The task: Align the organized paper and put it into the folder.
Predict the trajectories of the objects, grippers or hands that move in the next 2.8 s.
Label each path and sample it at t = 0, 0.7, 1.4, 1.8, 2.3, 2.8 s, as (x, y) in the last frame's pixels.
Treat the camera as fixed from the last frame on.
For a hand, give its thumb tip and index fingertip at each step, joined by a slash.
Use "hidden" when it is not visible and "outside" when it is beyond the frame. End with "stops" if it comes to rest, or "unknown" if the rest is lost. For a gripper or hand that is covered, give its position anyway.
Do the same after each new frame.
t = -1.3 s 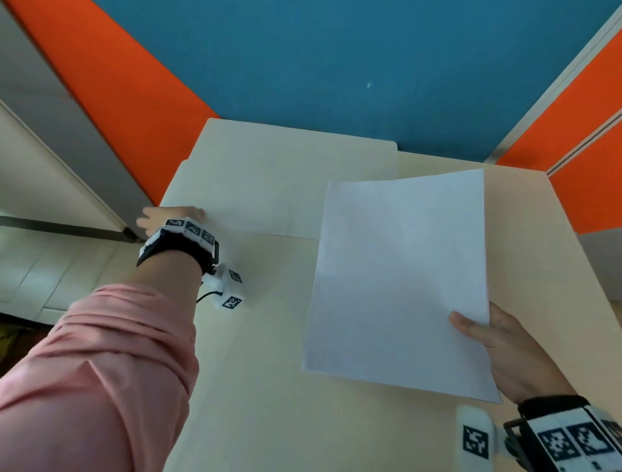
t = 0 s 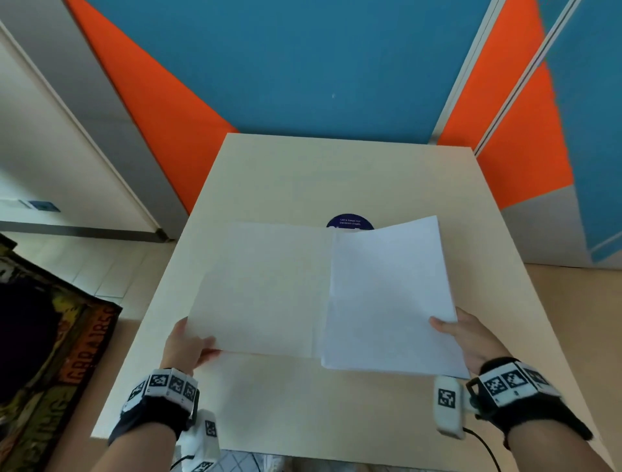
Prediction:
stack of white paper: (388, 300) (370, 311) (366, 309) (373, 311) hidden hidden
cream file folder: (277, 290) (268, 308) (266, 305) (328, 281) (365, 312) (360, 316)
left hand: (210, 341)/(201, 322) (205, 342)/(189, 325) (198, 318)/(187, 313) (320, 289)/(333, 295) (332, 327)/(309, 297) (323, 334)/(309, 311)
right hand: (426, 317)/(423, 308) (406, 333)/(407, 323) (400, 298)/(412, 295) (422, 293)/(422, 302) (424, 308)/(407, 292) (427, 314)/(410, 289)

